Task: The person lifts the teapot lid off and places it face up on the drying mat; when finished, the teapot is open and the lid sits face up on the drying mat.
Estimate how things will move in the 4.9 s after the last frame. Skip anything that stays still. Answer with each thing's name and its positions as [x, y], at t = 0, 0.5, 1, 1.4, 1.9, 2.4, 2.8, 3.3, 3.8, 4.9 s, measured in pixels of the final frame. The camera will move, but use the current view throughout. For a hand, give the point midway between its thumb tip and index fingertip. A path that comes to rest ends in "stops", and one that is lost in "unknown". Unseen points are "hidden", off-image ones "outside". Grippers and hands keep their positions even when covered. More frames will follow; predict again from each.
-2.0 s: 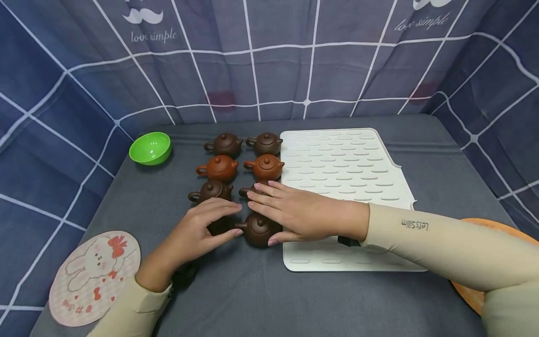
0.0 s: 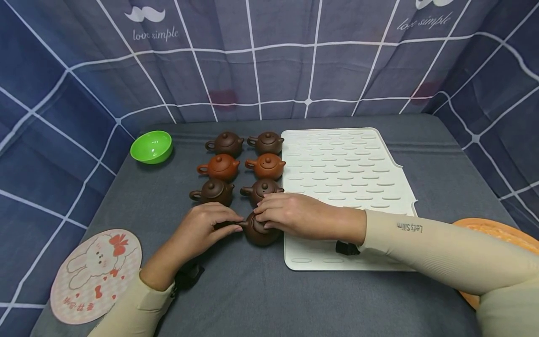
dark brown teapot lid: [262, 224] [267, 221] [280, 210] [299, 198] [317, 190] [341, 188] [369, 199] [393, 225] [389, 232] [389, 229]
right hand: [259, 226] [263, 222] [278, 208] [297, 202] [311, 191] [336, 189] [364, 199] [391, 227] [386, 238] [381, 227]

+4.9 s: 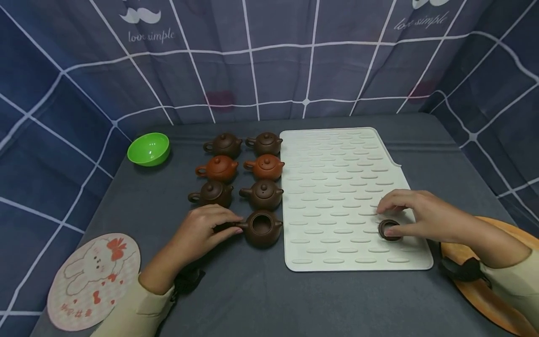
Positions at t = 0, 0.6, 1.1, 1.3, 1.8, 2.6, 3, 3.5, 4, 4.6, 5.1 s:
dark brown teapot lid: [264, 190] [264, 190] [264, 190] [264, 190] [264, 190] [264, 191] [264, 191] [270, 187] [275, 179] [287, 175] [325, 166]
left hand: [239, 229] [241, 208] [247, 195] [246, 194] stops
right hand: [381, 226] [346, 212] [308, 201] [292, 199] [272, 191] [257, 190] [257, 191] [266, 184] [271, 174] [280, 179] [320, 169]

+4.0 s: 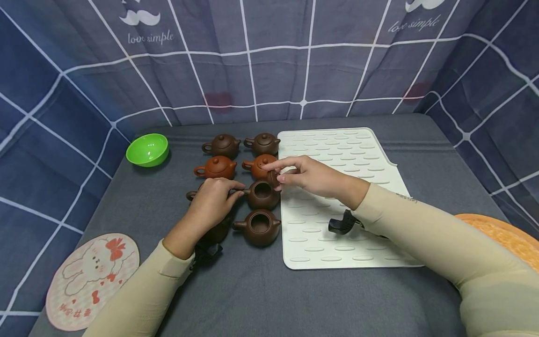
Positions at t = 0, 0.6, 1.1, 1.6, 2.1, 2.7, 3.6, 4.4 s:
dark brown teapot lid: [274, 178] [285, 174] [322, 165] [358, 179] [373, 190] [376, 193] stops
right hand: [269, 173] [278, 178] [317, 168] [354, 182] [370, 193] [374, 196] [382, 193] [359, 174]

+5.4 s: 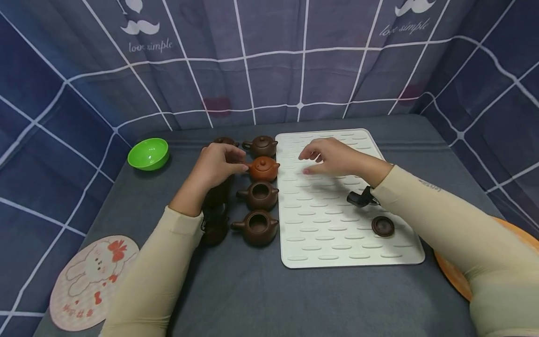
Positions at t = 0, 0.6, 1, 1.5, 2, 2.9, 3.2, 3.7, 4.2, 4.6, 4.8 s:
orange-red clay teapot lid: [263, 164] [263, 164] [263, 164] [263, 164] [263, 165] [262, 164] [264, 163] [272, 150] [301, 146] [331, 152] [346, 156]
right hand: [302, 166] [275, 161] [270, 162] [258, 162] [256, 163] [255, 161] [255, 156] [267, 153] [296, 149] [328, 154] [344, 159]

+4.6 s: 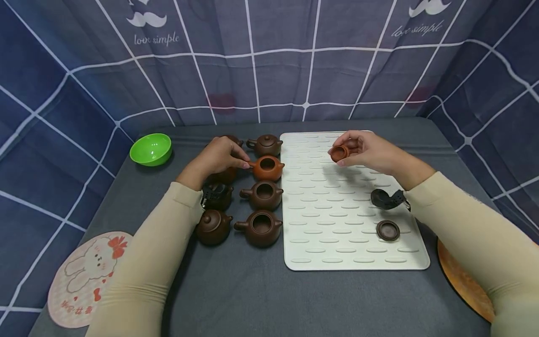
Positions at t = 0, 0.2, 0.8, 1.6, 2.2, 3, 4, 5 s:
orange-red clay teapot lid: [339, 154] [354, 159] [368, 170] stops
left hand: [246, 165] [246, 165] [246, 165] [246, 165] [247, 165] [248, 147] [248, 140] [248, 141]
right hand: [335, 156] [351, 161] [365, 171] [367, 171] [364, 164] [328, 152] [261, 133] [261, 137]

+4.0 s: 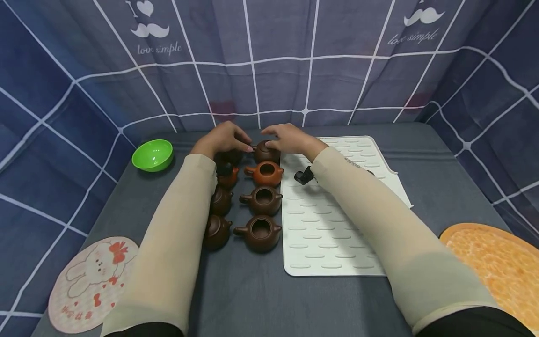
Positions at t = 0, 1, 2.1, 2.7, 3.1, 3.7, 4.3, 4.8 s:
dark brown teapot lid: [266, 145] [267, 146] [269, 142] [273, 132] [281, 133] [327, 137] [356, 152] [354, 155]
right hand: [260, 138] [261, 142] [264, 135] [268, 123] [278, 132] [324, 138] [354, 152] [353, 153]

